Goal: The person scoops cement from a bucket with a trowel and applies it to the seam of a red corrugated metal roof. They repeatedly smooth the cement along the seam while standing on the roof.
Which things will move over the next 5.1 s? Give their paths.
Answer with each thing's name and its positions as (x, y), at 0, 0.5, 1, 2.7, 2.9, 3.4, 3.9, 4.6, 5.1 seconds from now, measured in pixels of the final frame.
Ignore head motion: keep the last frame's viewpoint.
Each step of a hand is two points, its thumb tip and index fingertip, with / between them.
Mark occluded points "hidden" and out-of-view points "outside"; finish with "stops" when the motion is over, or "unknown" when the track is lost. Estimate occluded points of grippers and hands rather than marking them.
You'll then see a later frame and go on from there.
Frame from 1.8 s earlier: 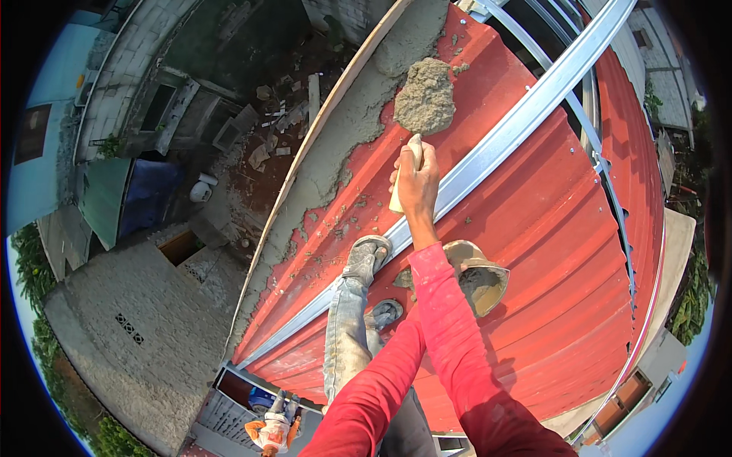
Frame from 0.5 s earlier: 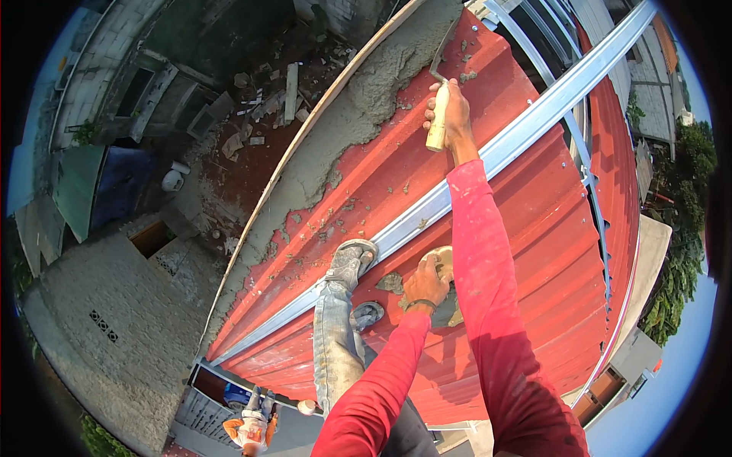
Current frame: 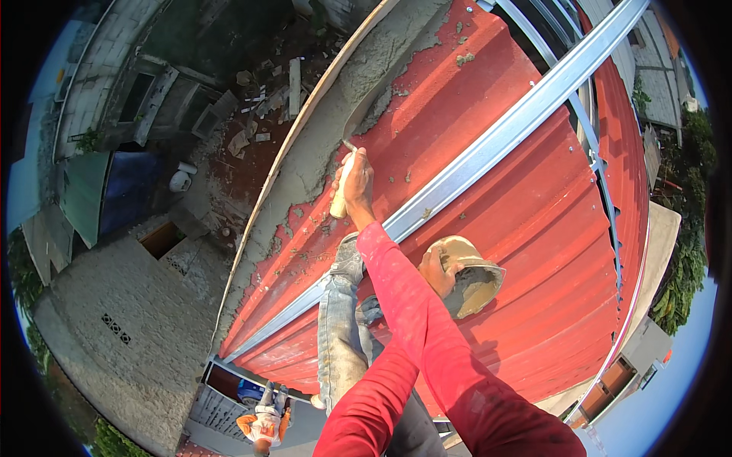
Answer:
metal trowel with pale handle: (348, 137) (452, 26) (378, 108) (381, 87) (448, 14) (338, 136) (496, 326) (440, 310) (450, 307)
left hand: (459, 263)/(441, 249) (459, 264)/(441, 251) (458, 266)/(439, 253) (456, 268)/(436, 252) (455, 265)/(440, 253) (465, 265)/(445, 252) (454, 261)/(433, 257) (451, 257)/(426, 256) (443, 264)/(429, 245)
right hand: (364, 144)/(345, 158) (453, 27)/(443, 41) (387, 113)/(372, 129) (381, 114)/(370, 124) (444, 15)/(433, 29) (327, 154)/(332, 161) (488, 345)/(497, 342) (435, 325)/(428, 329) (449, 327)/(442, 328)

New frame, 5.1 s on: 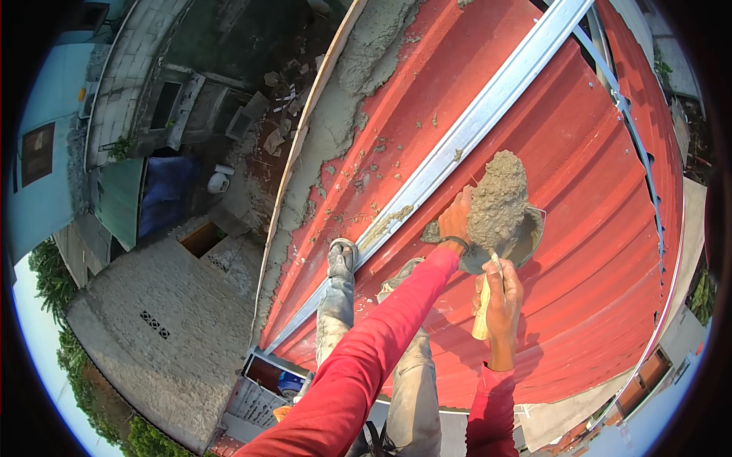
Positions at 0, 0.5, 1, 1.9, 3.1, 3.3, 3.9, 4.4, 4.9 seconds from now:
metal trowel with pale handle: (494, 242) (373, 106) (385, 95) (369, 84) (379, 83) (361, 122) (396, 90) (369, 125) (367, 134)
left hand: (485, 213)/(469, 195) (426, 256)/(413, 241) (399, 269)/(391, 259) (412, 279)/(408, 272) (411, 277)/(409, 271) (415, 291)/(414, 278) (407, 276)/(404, 270) stops
right hand: (494, 264)/(487, 268) (359, 122)/(365, 126) (362, 110)/(373, 109) (361, 90)/(366, 97) (387, 90)/(386, 97) (366, 134)/(366, 140) (404, 97)/(399, 107) (376, 135)/(370, 144) (376, 144)/(371, 153)

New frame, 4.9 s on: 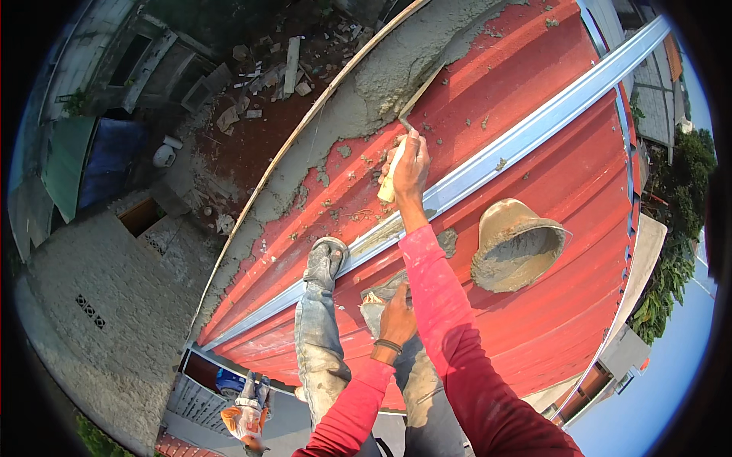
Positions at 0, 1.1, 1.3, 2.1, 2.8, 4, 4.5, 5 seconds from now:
metal trowel with pale handle: (405, 115) (428, 113) (407, 125) (397, 98) (404, 89) outside (416, 64) (448, 81)
left hand: (422, 297)/(408, 283) (423, 304)/(414, 288) (423, 312)/(417, 296) (427, 304)/(416, 287) (423, 298)/(416, 291) (429, 291)/(420, 283) (425, 296)/(415, 284) (430, 298)/(417, 289)
right hand: (417, 129)/(400, 140) (402, 112)/(407, 122) (379, 123)/(384, 133) (397, 102)/(388, 113) (394, 99)/(388, 110) outside/(516, 0) (397, 72)/(401, 78) (452, 97)/(439, 105)

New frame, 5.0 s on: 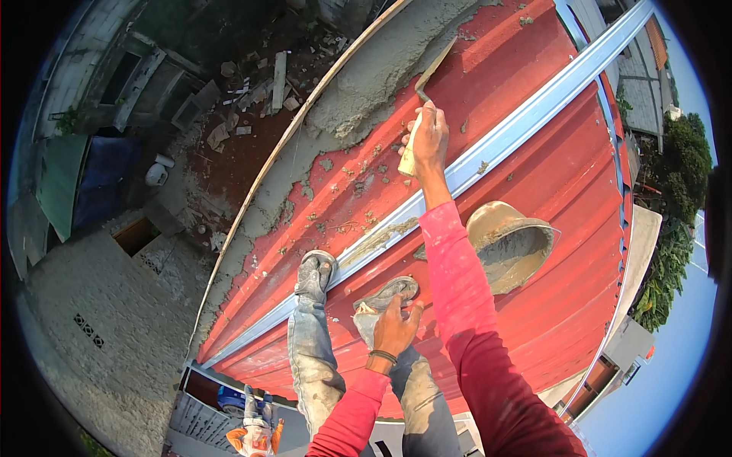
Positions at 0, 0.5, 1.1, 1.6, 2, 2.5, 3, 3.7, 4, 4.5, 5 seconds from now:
metal trowel with pale handle: (421, 89) (341, 151) (406, 85) (323, 161) (326, 174) (334, 170) (318, 166) (320, 130) (364, 132) (338, 146) (368, 99)
left hand: (419, 305)/(406, 297) (410, 331)/(405, 316) (416, 316)/(404, 302) (414, 318)/(405, 306) (416, 325)/(407, 310) (421, 325)/(414, 306) (413, 329)/(415, 310) (399, 326)/(411, 316) (413, 330)/(411, 315) (414, 325)/(407, 312) (415, 328)/(408, 309)
right hand: (426, 104)/(414, 113) (342, 165)/(339, 172) (414, 99)/(399, 113) (325, 173)/(322, 181) (341, 188)/(332, 198) (345, 181)/(329, 195) (324, 177)/(320, 194) (323, 139)/(316, 160) (371, 142)/(358, 158) (339, 154)/(333, 165) (359, 116)/(358, 125)

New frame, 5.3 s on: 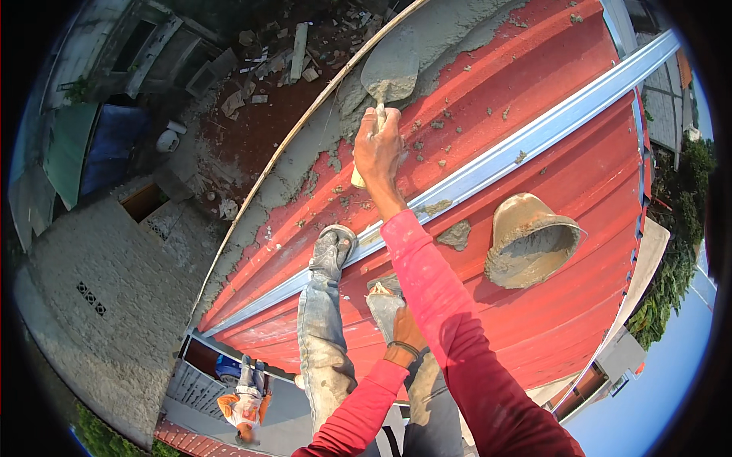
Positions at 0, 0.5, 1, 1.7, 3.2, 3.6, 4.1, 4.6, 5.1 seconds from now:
metal trowel with pale handle: (382, 94) (416, 136) (430, 70) (519, 8) (516, 279) (565, 198) (605, 60) outside outside
left hand: (436, 317)/(433, 294) (450, 303)/(436, 286) (447, 300)/(434, 284) (448, 299)/(431, 287) (341, 370)/(312, 344) (355, 404)/(316, 375) (434, 402)/(411, 373) (442, 365)/(434, 338) (445, 361)/(438, 334)
right hand: (369, 110)/(378, 113) (427, 158)/(440, 150) (450, 79)/(462, 69) (511, 9)/(513, 24) (508, 301)/(500, 307) (565, 229)/(551, 231) (603, 75)/(588, 78) outside outside

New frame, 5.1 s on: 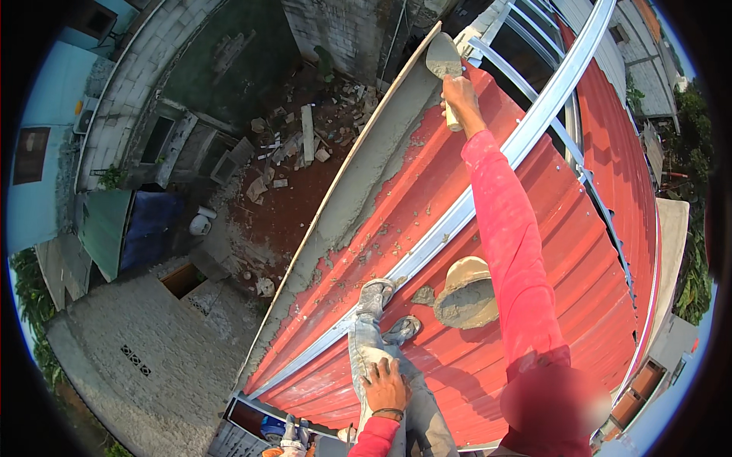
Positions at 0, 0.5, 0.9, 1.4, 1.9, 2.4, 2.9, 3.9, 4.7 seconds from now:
metal trowel with pale handle: (447, 73) (449, 81) (403, 142) (434, 95) (444, 94) (396, 161) (434, 80) (469, 305) (420, 211)
right hand: (443, 77)/(442, 89) (438, 89)/(438, 99) (399, 152)/(405, 155) (420, 107)/(423, 114) (449, 101)/(439, 106) (406, 166)/(397, 175) (429, 83)/(431, 92) (464, 314)/(467, 319) (424, 229)/(423, 228)

